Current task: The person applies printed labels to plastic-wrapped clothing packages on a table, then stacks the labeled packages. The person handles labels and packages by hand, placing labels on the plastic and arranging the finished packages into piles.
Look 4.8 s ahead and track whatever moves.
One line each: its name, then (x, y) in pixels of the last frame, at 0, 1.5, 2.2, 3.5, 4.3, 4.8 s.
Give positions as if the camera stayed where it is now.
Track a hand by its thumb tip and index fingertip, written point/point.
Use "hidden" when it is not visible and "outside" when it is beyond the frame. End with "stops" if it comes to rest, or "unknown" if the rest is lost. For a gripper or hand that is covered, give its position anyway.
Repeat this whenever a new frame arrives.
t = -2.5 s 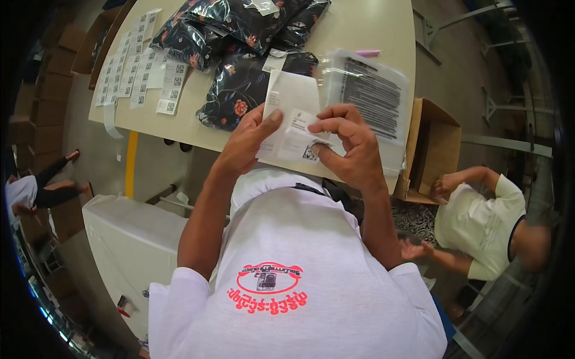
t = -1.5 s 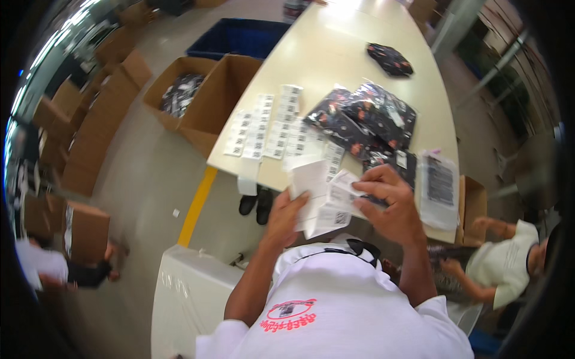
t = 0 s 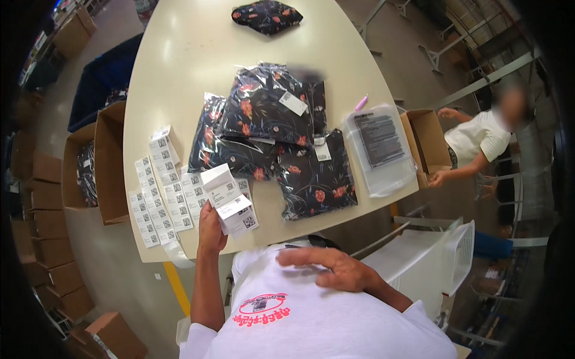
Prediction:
strip of white QR labels: (229, 199) (193, 194) (226, 160) (208, 151) (247, 187) (271, 201)
bagged dark floral garment: (225, 148) (225, 148) (225, 148) (241, 93) (245, 124) (245, 124)
bagged dark floral garment: (313, 103) (313, 103) (300, 87) (313, 87) stops
left hand: (223, 201)/(230, 191) (182, 194)/(191, 181) (212, 157)/(228, 150) (191, 145)/(200, 127) (238, 185)/(248, 175) (263, 196)/(272, 187)
right hand: (312, 285)/(287, 253) (231, 25)/(244, 8) (304, 72)/(324, 65) (247, 46)/(251, 42) (335, 183)/(352, 169) (342, 182)/(347, 173)

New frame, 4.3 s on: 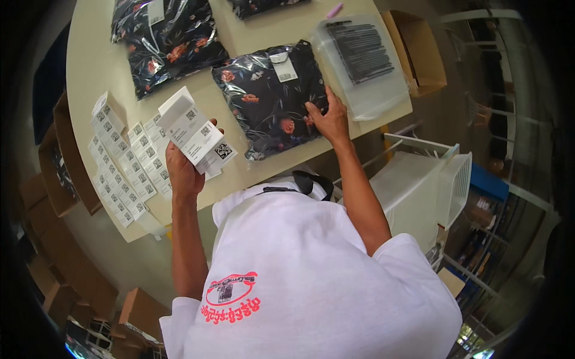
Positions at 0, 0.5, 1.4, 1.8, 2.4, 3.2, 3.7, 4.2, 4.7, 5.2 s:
strip of white QR labels: (195, 133) (225, 143) (281, 112) (298, 98) (273, 103) (217, 132) (211, 141) (213, 152) (216, 152) (220, 151)
left hand: (183, 134)/(195, 118) (213, 141)/(225, 126) (266, 113)/(263, 94) (277, 119)/(276, 100) (268, 134)/(265, 118) (211, 160)/(203, 153) (198, 131)/(200, 126) (197, 135)/(199, 134) (199, 134)/(203, 130) (204, 134)/(207, 129)
right hand: (308, 104)/(329, 86) (315, 105)/(321, 93) (302, 112)/(303, 100) (318, 60)/(312, 59) (270, 54)/(277, 52) (205, 105)/(213, 103) (205, 120)/(210, 111) (216, 144)/(216, 132) (221, 143)/(220, 131) (225, 140)/(227, 130)

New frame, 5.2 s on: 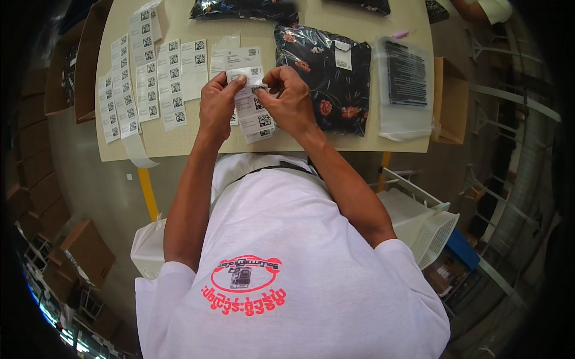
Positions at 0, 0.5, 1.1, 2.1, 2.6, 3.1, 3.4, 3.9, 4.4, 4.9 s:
strip of white QR labels: (251, 101) (250, 94) (250, 100) (252, 99) (239, 103) (236, 95) (238, 85) (243, 100) (253, 106) (227, 114)
single white QR label: hidden hidden (369, 127) (345, 119) (339, 119) (392, 145) (384, 234) (368, 138) stops
bagged dark floral garment: (325, 79) (325, 79) (325, 79) (325, 79) (330, 84) (374, 139) (381, 231) (347, 110) (332, 97) (332, 97)
left hand: (243, 77)/(247, 74) (242, 77)/(246, 80) (229, 75)/(230, 74) (227, 76)/(228, 73) (199, 74)/(203, 75) (222, 49)/(229, 54) (233, 51)/(238, 58) (230, 73)/(229, 74) (232, 89)/(224, 76) (145, 346)/(139, 260)
right hand: (261, 92)/(268, 84) (264, 100)/(270, 93) (381, 129)/(384, 119) (364, 121)/(360, 112) (321, 119)/(310, 121) (368, 144)/(374, 133) (366, 220)/(372, 211) (339, 144)/(335, 143) (345, 158)/(339, 159) (285, 135)/(291, 137)

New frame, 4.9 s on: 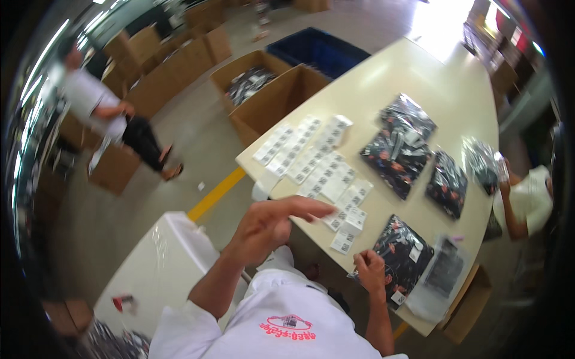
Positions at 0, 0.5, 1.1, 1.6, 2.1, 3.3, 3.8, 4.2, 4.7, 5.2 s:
bagged dark floral garment: hidden hidden hidden outside outside (109, 337) (106, 338) (99, 349) hidden hidden
bagged dark floral garment: hidden hidden hidden outside outside outside (83, 341) (102, 348) stops
left hand: (285, 227)/(325, 208) (63, 269)/(77, 233) (145, 257)/(130, 259) (164, 283)/(166, 281) (154, 350)/(162, 353) (93, 327)/(112, 332) (91, 323)/(110, 337) (86, 340)/(99, 351) unknown
right hand: (357, 255)/(359, 260) (237, 216)/(241, 219) (157, 183)/(162, 182) (109, 169)/(111, 169) (98, 271)/(100, 271) (132, 356)/(135, 358) (86, 345)/(88, 349) (97, 341)/(100, 341) (87, 342)/(91, 338) unknown

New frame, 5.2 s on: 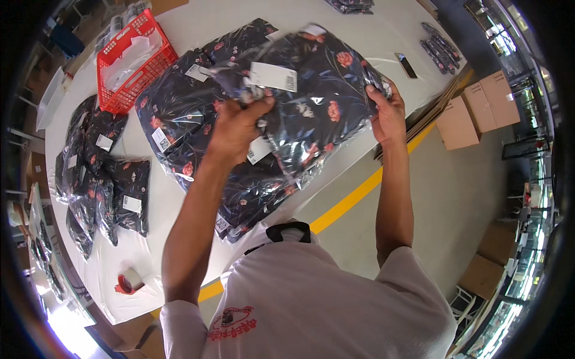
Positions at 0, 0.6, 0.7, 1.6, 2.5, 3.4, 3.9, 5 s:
bagged dark floral garment: (305, 99) (302, 109) (303, 107) (300, 114) stops
bagged dark floral garment: (128, 193) (128, 193) (128, 193) (136, 189) (182, 72) (243, 51) (246, 48) (245, 44)
bagged dark floral garment: (104, 206) (104, 206) (104, 206) (112, 201) (164, 254) (170, 249) (114, 249) (178, 93)
left hand: (270, 99)/(270, 95) (300, 135)/(291, 103) (297, 131)/(284, 99) (112, 221)/(118, 217) (168, 283)/(172, 275) (183, 275)/(184, 268) (97, 265)/(99, 251) (170, 121)/(173, 119)
right hand: (368, 87)/(376, 73) (322, 112)/(335, 87) (321, 108)/(331, 82) (150, 195)/(159, 185) (231, 3)/(236, 1) (268, 45)/(269, 46) (253, 72)/(250, 57) (252, 77)/(254, 70)

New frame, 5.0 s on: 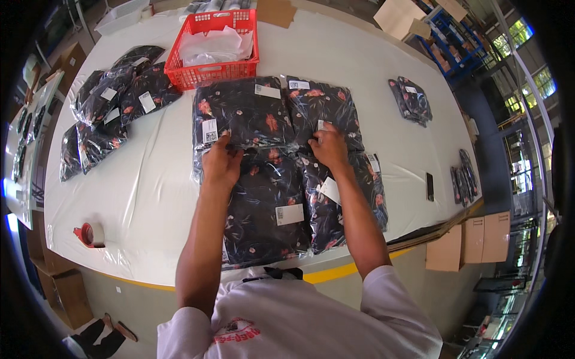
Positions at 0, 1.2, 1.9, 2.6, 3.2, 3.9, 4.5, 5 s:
bagged dark floral garment: (103, 97) (103, 97) (102, 108) (166, 217) (231, 210) (250, 208) (246, 211) (257, 211)
bagged dark floral garment: (102, 139) (102, 139) (102, 139) (102, 139) (113, 131) (104, 137) (90, 168) (92, 188)
left hand: (225, 137)/(226, 135) (232, 134)/(217, 105) (106, 122)/(106, 123) (110, 189)/(113, 186) (109, 144)/(116, 140) (88, 144)/(95, 139) (59, 169)/(65, 163) (40, 198)/(45, 189)
right hand: (310, 142)/(315, 135) (319, 121)/(329, 99) (180, 209)/(188, 196) (200, 223)/(206, 211) (275, 235)/(277, 230) (290, 233)/(296, 234) (298, 235)/(299, 239) (326, 249)/(338, 239)

